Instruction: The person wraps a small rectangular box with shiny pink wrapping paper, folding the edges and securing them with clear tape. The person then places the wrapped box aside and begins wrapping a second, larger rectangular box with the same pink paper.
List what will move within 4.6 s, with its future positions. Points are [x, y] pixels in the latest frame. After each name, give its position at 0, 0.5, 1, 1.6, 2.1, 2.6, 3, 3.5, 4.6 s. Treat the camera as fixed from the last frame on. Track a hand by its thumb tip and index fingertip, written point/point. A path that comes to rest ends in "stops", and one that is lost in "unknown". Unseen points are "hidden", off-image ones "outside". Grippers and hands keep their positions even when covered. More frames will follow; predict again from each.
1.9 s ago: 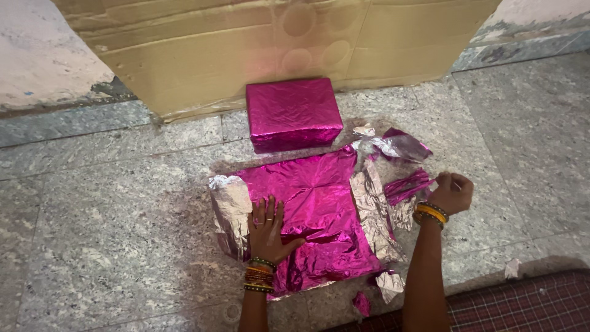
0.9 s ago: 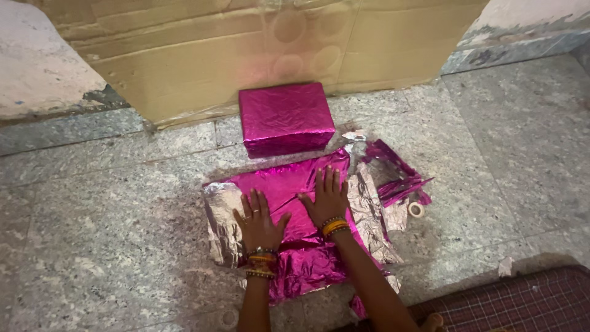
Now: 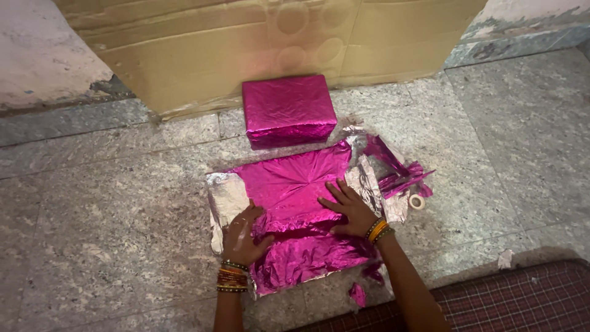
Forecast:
shiny pink wrapping paper sheet with silver backing: [298, 217] [297, 215] [297, 211] [295, 184] [295, 181] [296, 186] [296, 202] stops
left hand: [273, 236]/[260, 209] [266, 242]/[264, 222] [261, 218]/[259, 213] [244, 180]/[244, 175] [244, 184]/[240, 181] [256, 205]/[248, 208] [255, 231]/[246, 228] [251, 212]/[246, 216] [296, 215]/[271, 185]
right hand: [328, 234]/[318, 199] [336, 227]/[325, 212] [339, 204]/[337, 199] [340, 154]/[337, 154] [347, 157]/[344, 151] [345, 183]/[343, 180] [346, 210]/[344, 201] [347, 212]/[342, 203] [354, 204]/[352, 205]

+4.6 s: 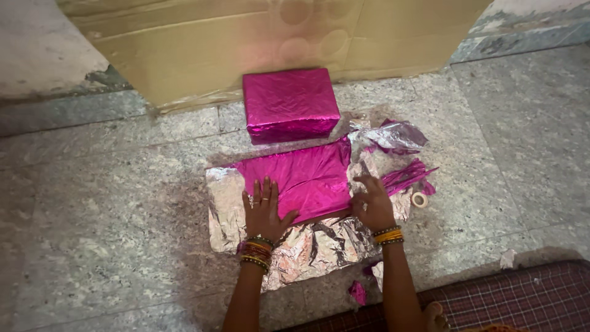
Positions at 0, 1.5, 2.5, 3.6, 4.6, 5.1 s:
left hand: [297, 212]/[272, 182] [309, 186]/[271, 163] [310, 192]/[273, 168] [313, 192]/[274, 165] [311, 193]/[277, 168] [310, 206]/[301, 191]
right hand: [355, 201]/[354, 202] [306, 182]/[329, 155] [345, 132]/[360, 130] [316, 158]/[331, 135] [328, 257]/[328, 243] [329, 265]/[326, 257]

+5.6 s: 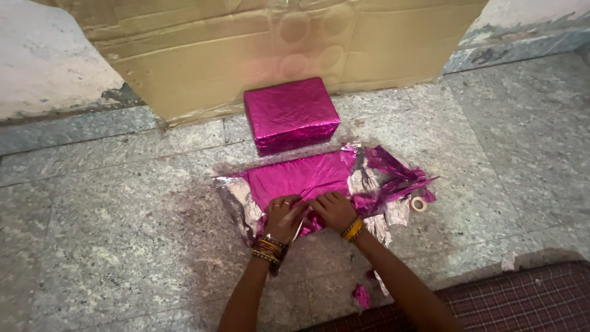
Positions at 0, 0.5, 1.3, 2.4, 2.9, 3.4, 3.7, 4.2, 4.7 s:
left hand: [305, 216]/[307, 201] [256, 218]/[264, 210] [253, 219]/[247, 214] [284, 207]/[276, 198] [278, 200]/[273, 201] [279, 201]/[273, 201] [280, 203]/[271, 202] [276, 202]/[261, 200] [248, 187]/[242, 186]
right hand: [315, 211]/[311, 199] [309, 202]/[310, 195] [309, 198]/[312, 193] [310, 199]/[313, 193] [327, 205]/[333, 197] [332, 198]/[338, 193] [332, 197]/[340, 193] [331, 196]/[338, 191] [328, 195]/[335, 190]

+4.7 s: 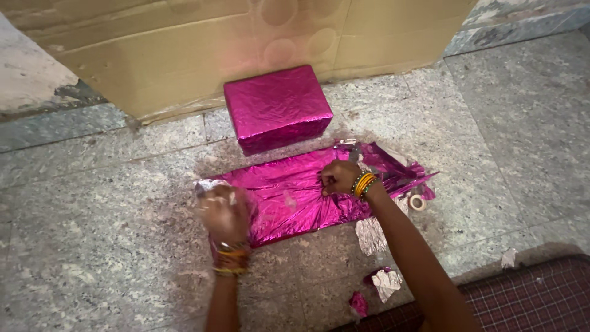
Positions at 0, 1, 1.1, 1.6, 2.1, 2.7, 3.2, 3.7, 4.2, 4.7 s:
left hand: [236, 189]/[230, 188] [315, 197]/[268, 180] [315, 198]/[268, 180] [314, 198]/[267, 180] [315, 197]/[267, 180] [312, 195]/[270, 178] [301, 193]/[287, 177] [296, 196]/[295, 192] [291, 193]/[288, 194] [294, 194]/[290, 195]
right hand: [323, 192]/[331, 186] [324, 193]/[330, 186] [324, 192]/[330, 186] [370, 139]/[366, 145] [326, 197]/[323, 191] [325, 173]/[321, 174] [320, 145]/[300, 156] [309, 147]/[291, 160] [299, 170]/[297, 170] [304, 187]/[303, 181]

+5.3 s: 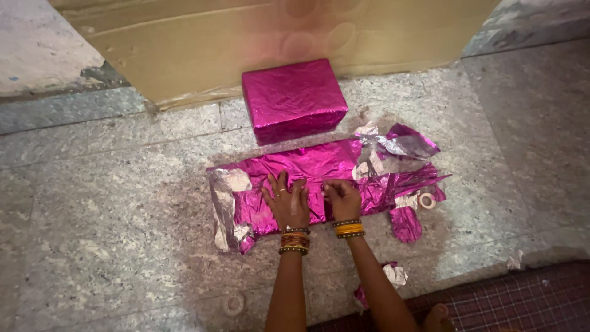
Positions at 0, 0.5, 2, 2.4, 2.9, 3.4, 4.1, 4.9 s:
left hand: [305, 186]/[302, 182] [306, 186]/[302, 180] [307, 186]/[304, 179] [307, 186]/[304, 180] [307, 187]/[304, 180] [307, 186]/[294, 171] [308, 188]/[284, 171] [292, 188]/[284, 173]
right hand: [327, 188]/[326, 184] [329, 186]/[329, 183] [328, 184]/[331, 183] [325, 188]/[327, 183] [327, 189]/[323, 175] [327, 190]/[321, 169] [336, 183]/[337, 168] [300, 183]/[301, 178]

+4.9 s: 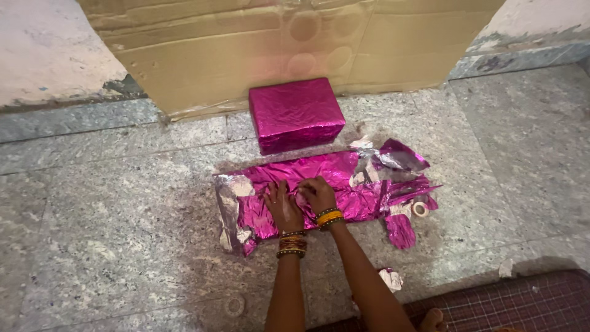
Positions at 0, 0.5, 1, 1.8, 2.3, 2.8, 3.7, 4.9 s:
left hand: [292, 194]/[284, 180] [292, 195]/[289, 190] [292, 191]/[286, 189] [266, 190]/[274, 184] [275, 198]/[275, 186] [275, 194]/[271, 188] [270, 193]/[267, 189] [258, 197]/[259, 180]
right hand: [300, 190]/[300, 185] [298, 186]/[300, 183] [298, 185]/[300, 183] [295, 183]/[303, 183] [294, 184]/[300, 185] [293, 184]/[300, 184] [300, 174]/[301, 177] [270, 206]/[260, 192]

